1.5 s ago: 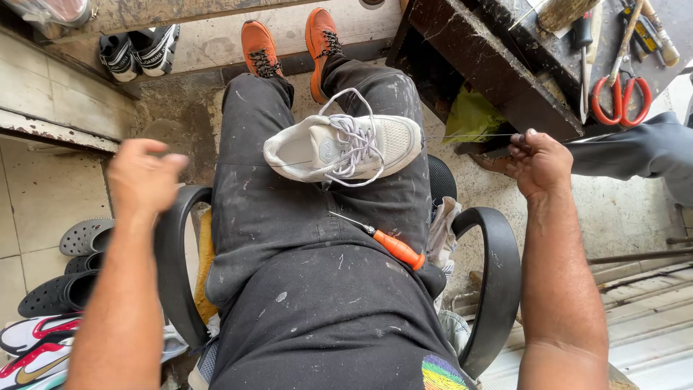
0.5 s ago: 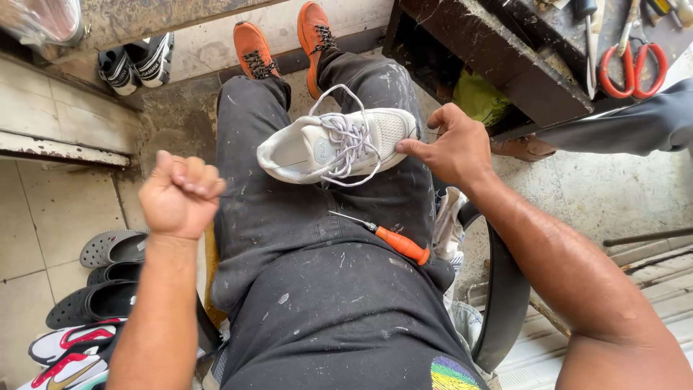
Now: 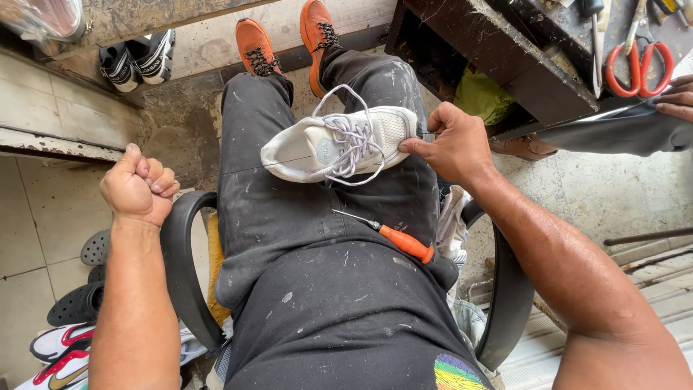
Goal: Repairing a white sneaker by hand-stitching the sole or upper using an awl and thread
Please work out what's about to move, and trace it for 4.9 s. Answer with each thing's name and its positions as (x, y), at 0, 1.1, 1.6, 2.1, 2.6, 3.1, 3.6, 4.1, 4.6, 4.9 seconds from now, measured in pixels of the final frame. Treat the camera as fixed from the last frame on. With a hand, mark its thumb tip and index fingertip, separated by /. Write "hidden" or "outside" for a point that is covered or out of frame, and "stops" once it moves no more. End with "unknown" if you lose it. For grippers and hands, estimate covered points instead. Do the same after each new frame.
red-handled scissors: (640, 54) (639, 52) (637, 54) (681, 54) outside outside outside (535, 149) (501, 141) (492, 126)
thin wooden-handled brush: (635, 26) (635, 26) (635, 26) (674, 5) (639, 14) (648, 1) outside (633, 24) stops
left hand: (135, 147)/(140, 174) (163, 176)/(157, 173) (193, 162)/(176, 150) (238, 149)/(226, 134) (372, 167)/(368, 155) (594, 86)/(645, 74) (624, 65)/(647, 43) (461, 115)/(477, 97) (473, 125)/(467, 129) (485, 116)/(481, 121)
right hand: (402, 147)/(435, 135) (629, 64)/(638, 56) (648, 58)/(648, 48) (666, 79)/outside (675, 65)/outside (664, 70)/outside outside (512, 189)/(513, 156) (485, 173)/(486, 142) (465, 160)/(471, 131)

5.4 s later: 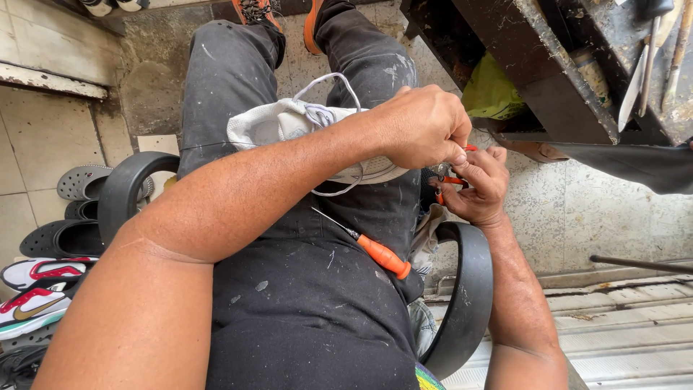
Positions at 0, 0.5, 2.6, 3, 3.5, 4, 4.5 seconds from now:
white sneaker with lilac laces: (306, 132) (306, 132) (215, 202) (143, 241) (199, 215) (241, 190) (221, 198)
red-handled scissors: (450, 173) (597, 172) hidden hidden (630, 115) stops
knife with a pale wooden handle: (644, 67) (644, 67) (484, 253) (323, 250) (300, 91) (279, 84) (260, 88)
left hand: (465, 153)/(459, 159) (331, 47)/(347, 17) (243, 180)/(244, 157) (201, 249)/(216, 199) (170, 178)/(168, 196) (241, 268)/(216, 207) (282, 245)/(257, 184)
right hand: (434, 176)/(448, 163) (571, 172)/(609, 167) (577, 201)/(576, 207) (348, 258)/(358, 228) (306, 137)/(309, 120) (288, 134)/(291, 117) (283, 139)/(280, 121)

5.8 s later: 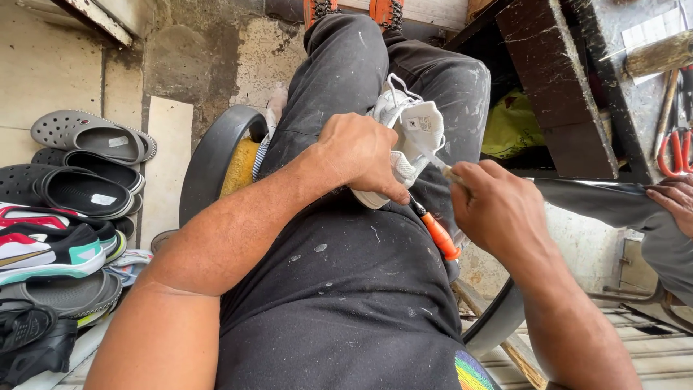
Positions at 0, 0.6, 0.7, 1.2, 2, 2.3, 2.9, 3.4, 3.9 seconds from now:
white sneaker with lilac laces: (401, 143) (400, 143) (400, 143) (403, 143) (415, 147) (417, 147) (409, 147) (401, 156) (409, 163)
knife with a pale wooden handle: (444, 169) (431, 150) (431, 150) (426, 152) (440, 139) (437, 141) hidden hidden hidden
left hand: (415, 203)/(382, 155) (416, 204)/(387, 152) (416, 204)/(386, 152) (422, 202)/(393, 147) (413, 194)/(396, 141) (415, 190)/(399, 140) (407, 197)/(393, 147) (393, 216)/(380, 165) (389, 221)/(365, 182)
right hand: (453, 185)/(454, 177) (424, 148)/(441, 139) (426, 145)/(435, 146) (429, 149)/(433, 153) (435, 137)/(443, 140) (435, 138)/(443, 138) (428, 138)/(428, 137) (414, 152)/(412, 153) (429, 186)/(426, 191)

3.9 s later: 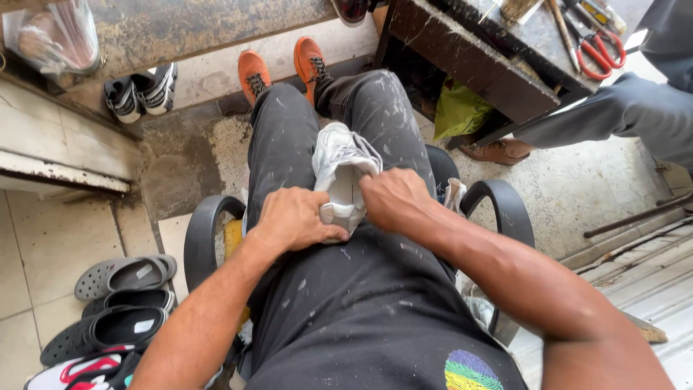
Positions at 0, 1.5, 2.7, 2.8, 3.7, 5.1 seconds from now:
white sneaker with lilac laces: (344, 181) (333, 133) (336, 120) (336, 120) (338, 130) (342, 136)
white insole: hidden hidden outside outside (403, 114) (371, 134)
left hand: (351, 235)/(323, 212) (395, 230)/(398, 222) outside outside (331, 115)/(322, 114) (334, 138)/(332, 128)
right hand: (374, 191)/(377, 196) (374, 113)/(348, 102) (358, 54)/(348, 36) (356, 39)/outside (439, 135)/(423, 108) (386, 129)/(391, 107)

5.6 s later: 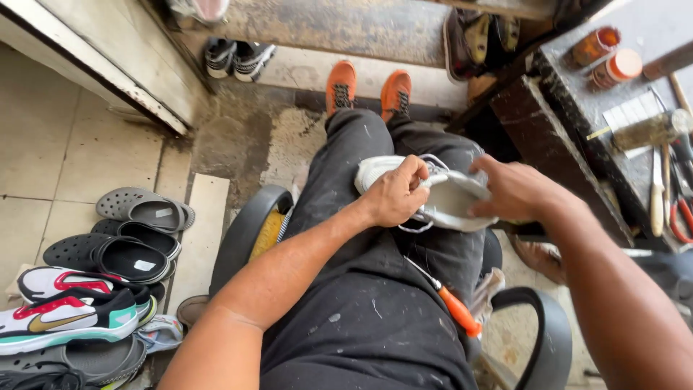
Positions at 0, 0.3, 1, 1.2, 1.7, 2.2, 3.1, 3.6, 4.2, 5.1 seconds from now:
white sneaker with lilac laces: (431, 195) (432, 197) (429, 37) (424, 34) (425, 51) stops
white sneaker with lilac laces: hidden hidden outside outside outside (407, 108) (416, 170) (420, 171) (422, 171) (424, 175)
left hand: (423, 193)/(423, 179) (399, 142)/(392, 125) (317, 103)/(311, 90) (305, 29)/(305, 4) outside (408, 190)/(403, 194) (399, 200)/(404, 181) (401, 199)/(408, 175) (402, 184)/(405, 190) (403, 176)/(397, 153)
right hand: (472, 211)/(475, 172) (482, 235)/(485, 222) (430, 53)/(442, 44) (421, 44)/(440, 17) (429, 103)/(428, 89) (422, 147)/(437, 116) (423, 198)/(420, 188) (423, 200)/(428, 197) (547, 158)/(545, 166) (437, 182)/(448, 165)

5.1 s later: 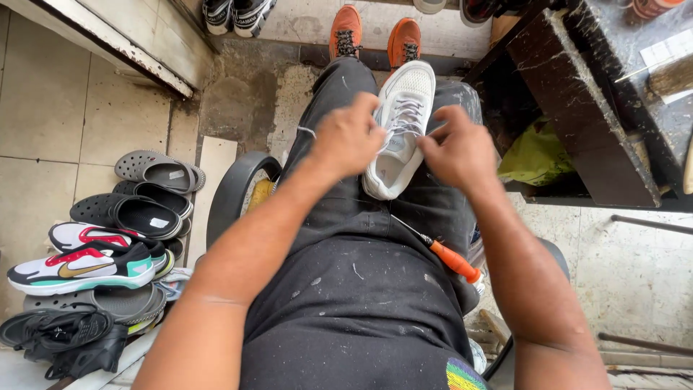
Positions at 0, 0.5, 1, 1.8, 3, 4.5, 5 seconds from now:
left hand: (381, 133)/(377, 108) (378, 116)/(377, 108) (371, 128)/(372, 115) (384, 143)/(398, 95) (384, 138)/(386, 142) (399, 99)/(385, 101) (369, 159)/(398, 109)
right hand: (421, 139)/(435, 120) (431, 141)/(439, 133) (445, 163)/(452, 151) (410, 149)/(431, 117) (419, 155)/(420, 125) (419, 135)/(432, 133) (410, 161)/(429, 115)

